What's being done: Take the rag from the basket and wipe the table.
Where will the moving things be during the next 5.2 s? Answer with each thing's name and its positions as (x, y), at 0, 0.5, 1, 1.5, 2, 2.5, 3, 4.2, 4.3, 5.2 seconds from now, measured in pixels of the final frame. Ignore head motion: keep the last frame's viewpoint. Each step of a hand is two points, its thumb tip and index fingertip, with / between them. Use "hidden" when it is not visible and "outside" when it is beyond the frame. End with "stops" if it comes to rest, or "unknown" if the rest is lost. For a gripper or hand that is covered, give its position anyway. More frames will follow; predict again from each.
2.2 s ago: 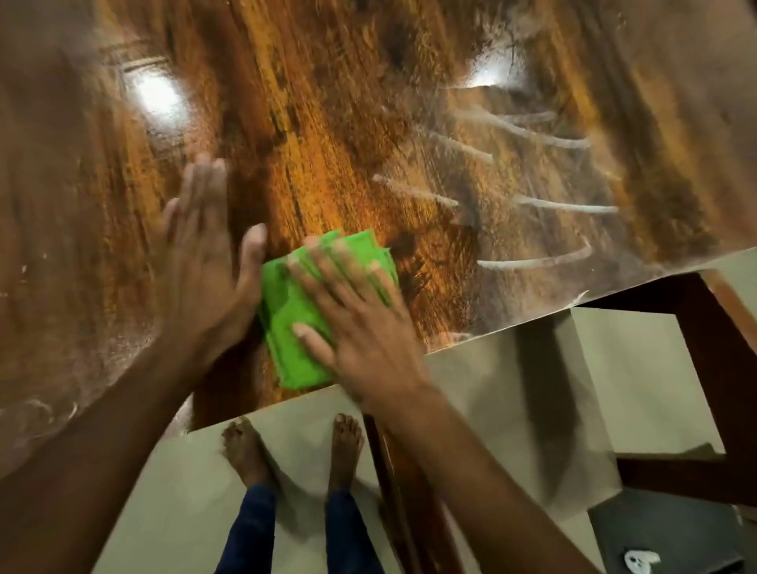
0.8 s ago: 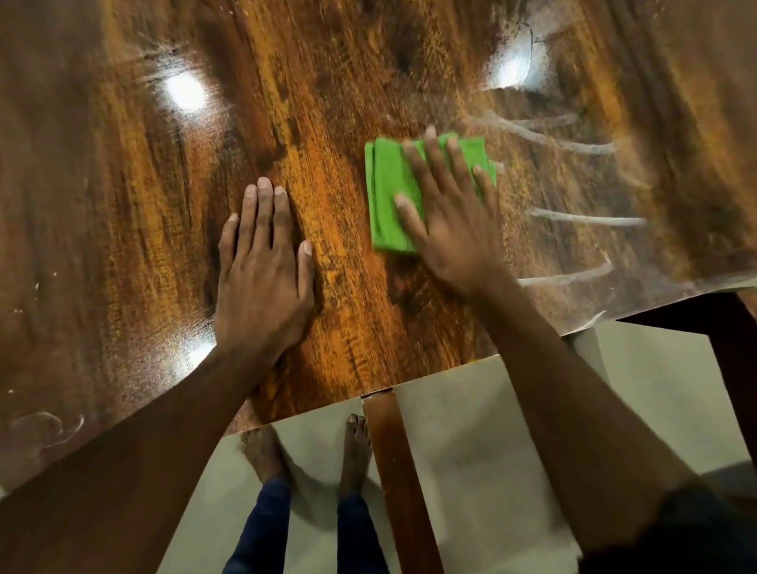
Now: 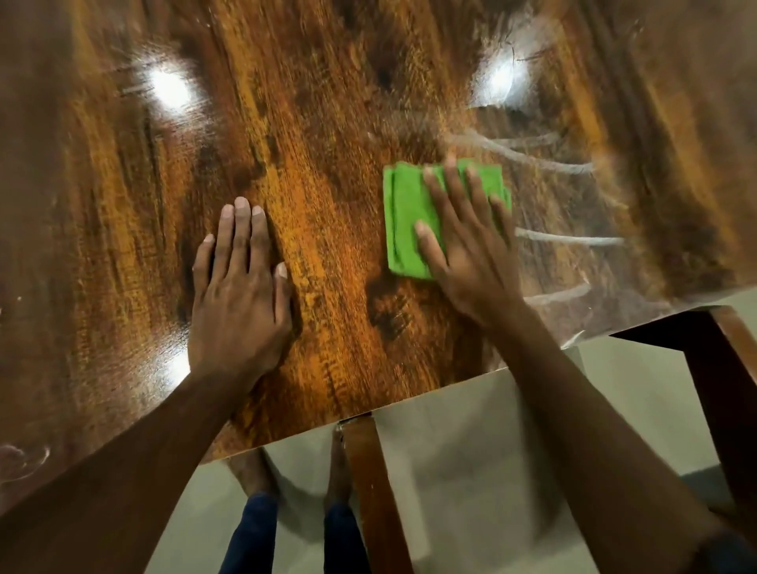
green rag: (445, 220) (433, 257) (394, 110) (490, 299) (491, 191) (530, 220) (530, 140) (643, 262) (696, 242) (710, 237)
left hand: (279, 266)/(249, 208) (275, 267)/(248, 209) (275, 268)/(251, 211) (280, 273)/(257, 217) (358, 271)/(330, 207) (475, 236)/(453, 183) (476, 237)/(458, 181) (476, 240)/(457, 186) (475, 240)/(457, 186) (508, 230)/(462, 183)
right hand: (423, 228)/(439, 172) (412, 266)/(426, 207) (376, 111)/(386, 63) (479, 302)/(487, 244) (482, 200)/(487, 149) (522, 229)/(531, 176) (524, 139)/(532, 92) (653, 267)/(664, 219) (702, 244)/(720, 202) outside

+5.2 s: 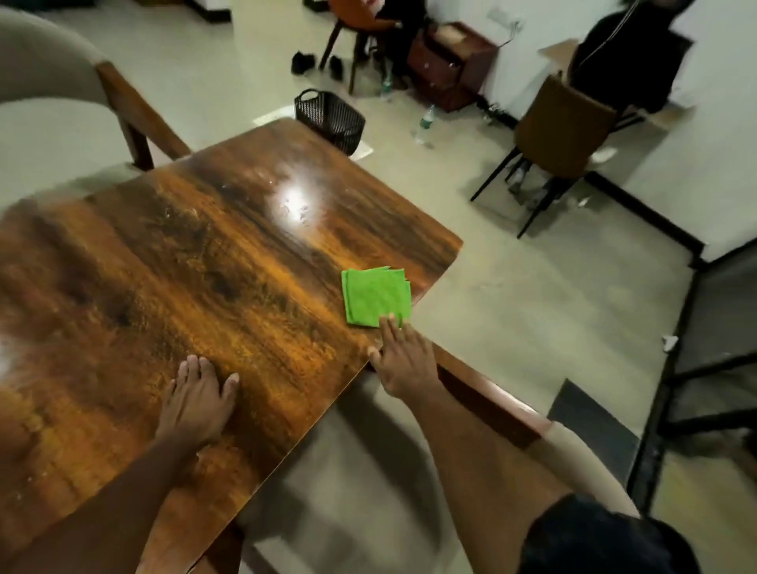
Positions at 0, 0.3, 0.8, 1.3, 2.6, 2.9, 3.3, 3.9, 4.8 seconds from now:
left hand: (231, 376)/(199, 360) (273, 408)/(260, 357) outside/(411, 543) outside outside outside outside outside (729, 506)/(708, 454)
right hand: (371, 345)/(385, 315) (473, 423)/(496, 384) outside outside outside outside outside outside outside

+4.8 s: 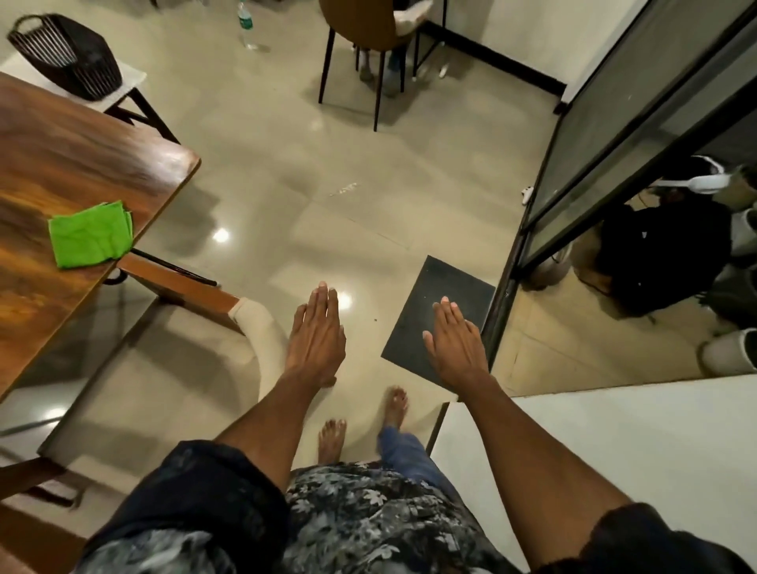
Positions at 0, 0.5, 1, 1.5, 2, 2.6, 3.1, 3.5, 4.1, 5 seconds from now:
green rag: (91, 236) (91, 236) (91, 236) (91, 236) (91, 236) (91, 236) (91, 236) (86, 234) (111, 182) outside
left hand: (337, 323)/(326, 288) (344, 247)/(320, 219) (317, 202)/(291, 178) (282, 147)/(253, 125) (229, 130)/(191, 119) (149, 159)/(106, 158) (130, 194)/(91, 204) (95, 214)/(64, 235) (70, 228)/(33, 246) (26, 211)/outside
right hand: (428, 329)/(441, 301) (423, 242)/(425, 218) (395, 191)/(396, 172) (347, 122)/(344, 106) (290, 94)/(279, 82) (221, 104)/(208, 93) (150, 128)/(138, 125) (96, 222)/(60, 220) (80, 181)/(53, 164) outside

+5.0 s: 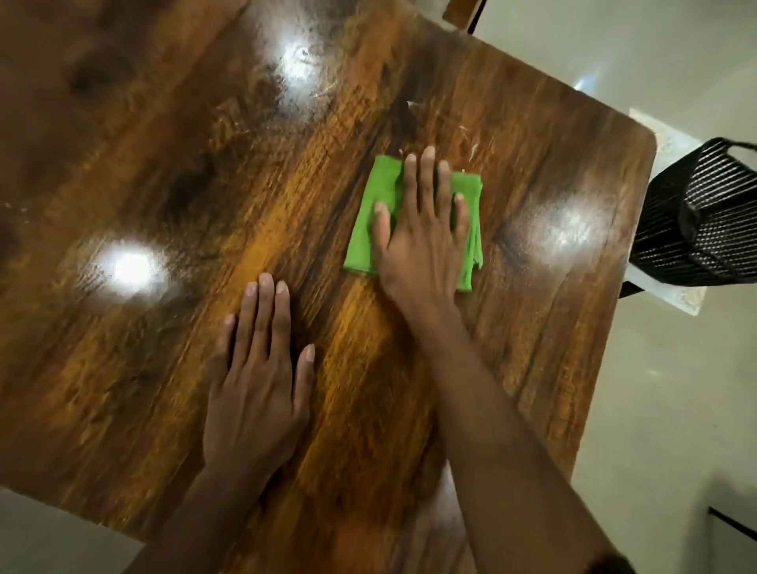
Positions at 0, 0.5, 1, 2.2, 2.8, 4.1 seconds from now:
green rag: (415, 221) (326, 125) (332, 92) (565, 313) (488, 453) (334, 350)
left hand: (307, 350)/(276, 291) (305, 345)/(276, 289) (305, 347)/(276, 291) (307, 349)/(280, 290) (297, 353)/(265, 298) outside/(141, 562)
right hand: (385, 205)/(423, 159) (281, 94)/(322, 54) (281, 67)/(315, 27) (570, 298)/(608, 261) (468, 469)/(508, 421) (267, 368)/(304, 310)

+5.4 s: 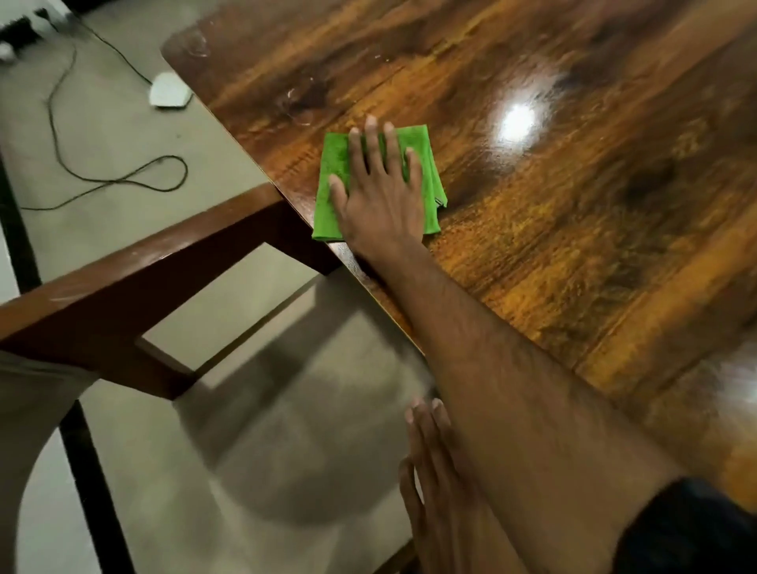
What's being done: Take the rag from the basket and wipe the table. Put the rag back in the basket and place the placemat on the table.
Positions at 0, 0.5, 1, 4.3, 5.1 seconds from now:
green rag: (378, 183) (310, 124) (480, 148) hidden outside
right hand: (337, 173)/(364, 128) (268, 122)/(283, 78) (442, 140)/(457, 99) unknown

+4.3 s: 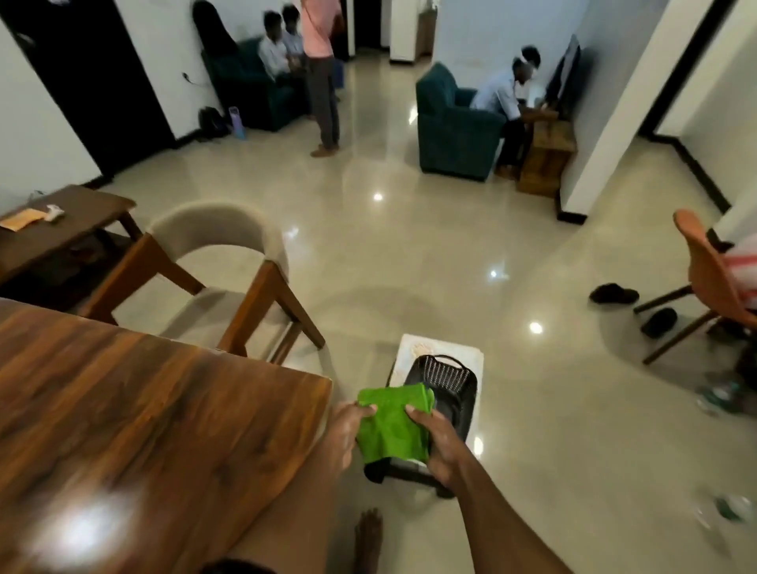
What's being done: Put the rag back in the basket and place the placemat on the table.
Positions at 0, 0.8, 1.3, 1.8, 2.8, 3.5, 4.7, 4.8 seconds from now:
green rag: (394, 423) (432, 411) (433, 410) (427, 390) stops
black plastic basket: (445, 396) (445, 396) (445, 396) (445, 396) (438, 400) (469, 412) (429, 377) (427, 378)
white floral placemat: (435, 355) (435, 355) (435, 355) (435, 355) (435, 355) (430, 390) (360, 335) (359, 333)
left hand: (375, 409)/(379, 411) (412, 393)/(412, 383) (415, 409)/(422, 381) (402, 361)/(397, 357) (390, 375)/(401, 389) (403, 410)/(389, 415) (346, 348)/(348, 343) (346, 345)/(338, 347)
right hand: (393, 418)/(394, 410) (440, 401)/(440, 406) (448, 412)/(450, 392) (471, 397)/(487, 381) (467, 409)/(468, 400) (501, 427)/(499, 418) (461, 388)/(457, 376) (460, 388)/(455, 377)

